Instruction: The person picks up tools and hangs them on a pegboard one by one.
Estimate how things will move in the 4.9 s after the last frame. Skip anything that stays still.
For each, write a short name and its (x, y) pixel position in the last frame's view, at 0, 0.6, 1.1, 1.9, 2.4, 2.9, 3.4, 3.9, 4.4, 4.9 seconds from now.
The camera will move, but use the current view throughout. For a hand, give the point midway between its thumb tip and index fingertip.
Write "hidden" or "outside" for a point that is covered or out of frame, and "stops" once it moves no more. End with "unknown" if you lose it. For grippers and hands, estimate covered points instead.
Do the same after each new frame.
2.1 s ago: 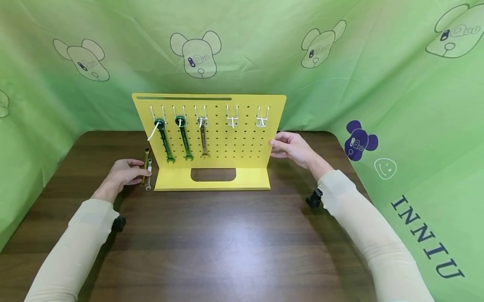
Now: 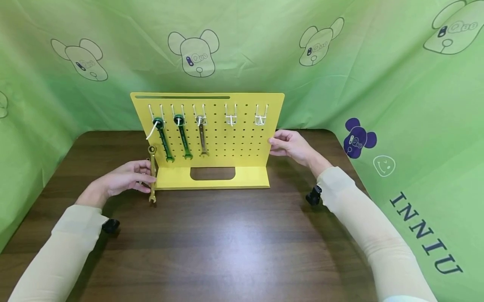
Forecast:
gold combination wrench: (153, 174) (192, 171) (222, 157) (232, 155) (232, 152) (231, 150) (231, 146) (231, 144) (231, 140) (230, 139)
left hand: (167, 177) (205, 173) (234, 160) (245, 157) (246, 153) (246, 160) (245, 157) (246, 153) stops

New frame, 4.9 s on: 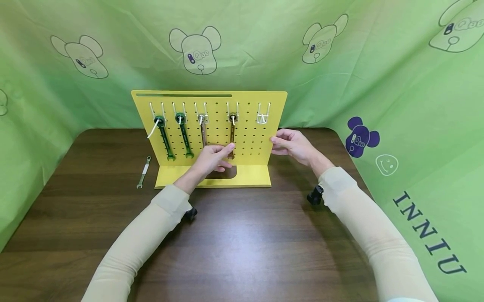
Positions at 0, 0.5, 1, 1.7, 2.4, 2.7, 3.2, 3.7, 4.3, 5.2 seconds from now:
left hand: (246, 149) (243, 157) (240, 161) (197, 156) (156, 160) (159, 166) (161, 169) (160, 170) stops

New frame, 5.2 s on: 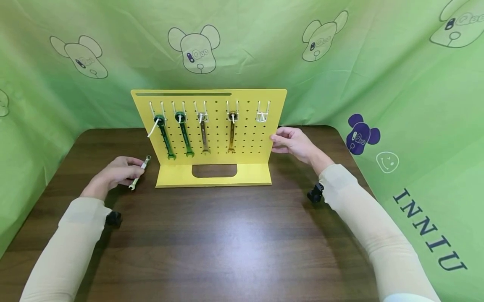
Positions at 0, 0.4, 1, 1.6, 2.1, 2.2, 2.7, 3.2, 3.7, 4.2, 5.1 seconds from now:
small silver wrench with white label: (140, 173) (151, 179) (198, 174) (239, 161) (258, 151) (263, 148) (264, 141) (263, 140) (264, 138) (260, 132) (259, 130)
left hand: (157, 168) (169, 176) (215, 172) (255, 159) (276, 148) (279, 146) (281, 138) (280, 136) (280, 143) (275, 142) (272, 147)

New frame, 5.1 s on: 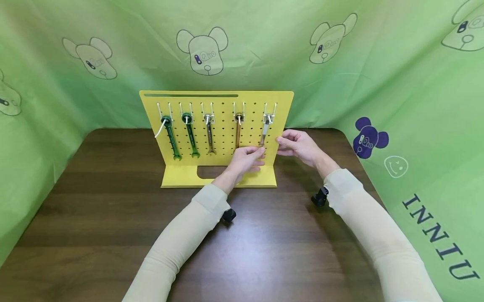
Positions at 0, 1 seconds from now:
left hand: (277, 149) (218, 149)
right hand: (289, 140) (303, 123)

